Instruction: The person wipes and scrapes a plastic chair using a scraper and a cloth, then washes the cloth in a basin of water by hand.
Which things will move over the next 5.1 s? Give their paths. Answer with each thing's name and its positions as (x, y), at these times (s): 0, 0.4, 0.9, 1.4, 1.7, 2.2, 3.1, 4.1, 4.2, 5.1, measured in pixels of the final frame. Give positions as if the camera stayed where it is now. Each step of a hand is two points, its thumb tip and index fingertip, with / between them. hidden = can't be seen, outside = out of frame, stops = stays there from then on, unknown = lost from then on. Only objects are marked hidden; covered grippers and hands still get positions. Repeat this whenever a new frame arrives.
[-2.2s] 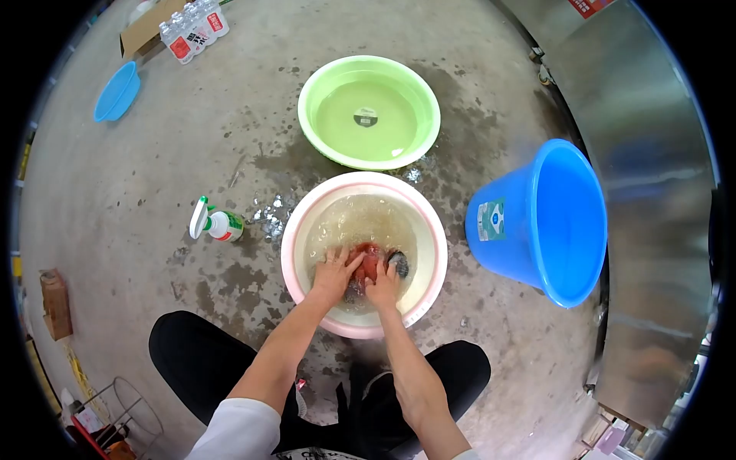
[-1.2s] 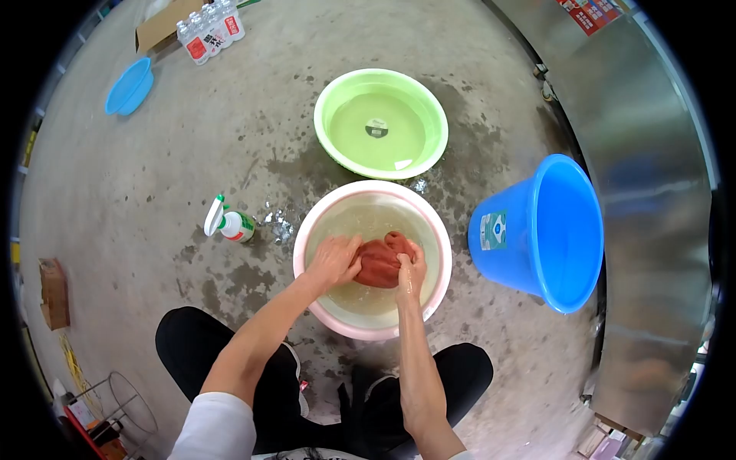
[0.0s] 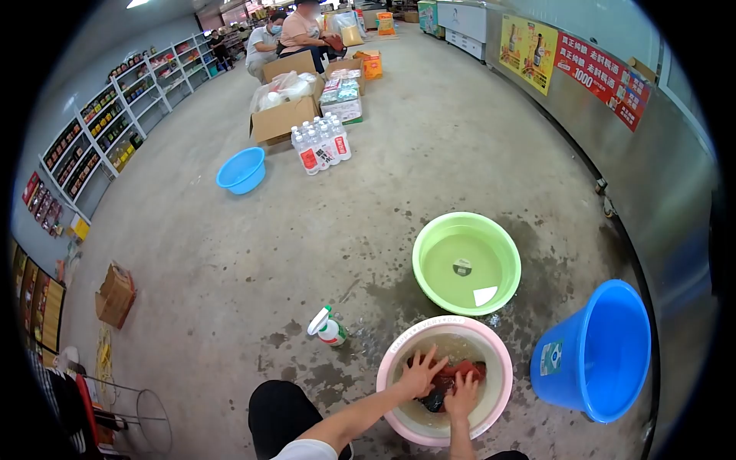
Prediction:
red-brown and dark gray cloth: (451, 381) (453, 387) (469, 385) (456, 380) (450, 374) (467, 389) (448, 372) (465, 389) (466, 385) (457, 384)
left hand: (426, 381)/(440, 358) (448, 383)/(454, 375) (479, 408)/(481, 396) (431, 385)/(435, 370) (419, 395)/(441, 377) (478, 410)/(486, 398) (429, 389)/(442, 369) (470, 376)/(476, 366) (470, 369)/(475, 361) (469, 365)/(476, 365)
right hand: (450, 394)/(459, 375) (470, 384)/(468, 378) (473, 385)/(464, 380) (458, 386)/(477, 376) (438, 403)/(458, 385) (480, 383)/(468, 376) (455, 390)/(472, 375) (485, 375)/(467, 365) (490, 375)/(469, 363) (461, 381)/(450, 387)

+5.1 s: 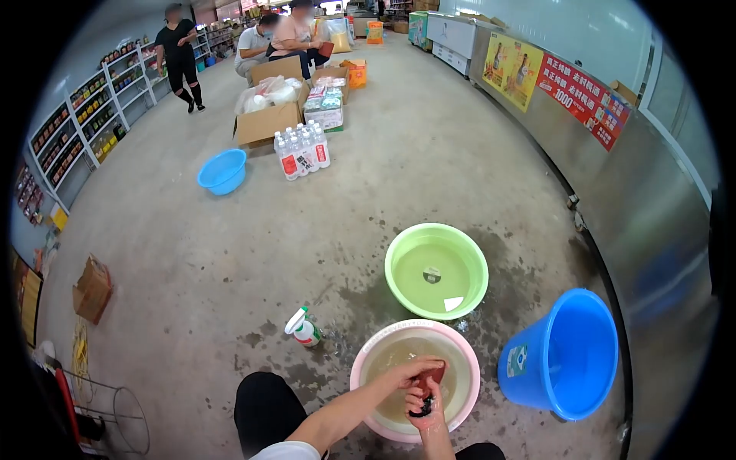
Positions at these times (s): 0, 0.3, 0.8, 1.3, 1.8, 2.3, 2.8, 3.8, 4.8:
red-brown and dark gray cloth: (427, 382) (412, 404) (438, 379) (432, 398) (445, 392) (463, 382) (454, 383) (441, 386) (424, 412)
left hand: (438, 364)/(444, 365) (437, 381)/(440, 377) (432, 350)/(449, 349) (457, 377)/(475, 367) (443, 379)/(453, 369) (449, 353)/(498, 337) (461, 389)/(471, 394) (430, 363)/(455, 350) (446, 396)/(444, 395)
right hand: (430, 379)/(419, 384) (415, 382)/(413, 385) (449, 379)/(432, 376) (425, 384)/(424, 387) (415, 387)/(414, 388) (465, 391)/(458, 397) (422, 393)/(428, 404) (439, 393)/(423, 394) (415, 398)/(411, 406)

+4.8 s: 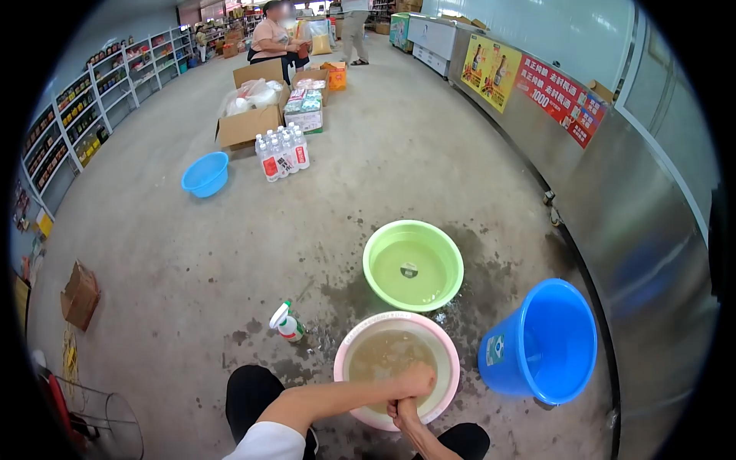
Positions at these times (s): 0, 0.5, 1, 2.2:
red-brown and dark gray cloth: (405, 398) (400, 408) (423, 374) (396, 435)
left hand: (426, 383)/(424, 382) (433, 381)/(432, 380) (397, 365)/(398, 373) (329, 388)/(322, 383)
right hand: (397, 386)/(393, 393) (403, 386)/(401, 391) (412, 373)/(407, 378) (391, 444)/(398, 444)

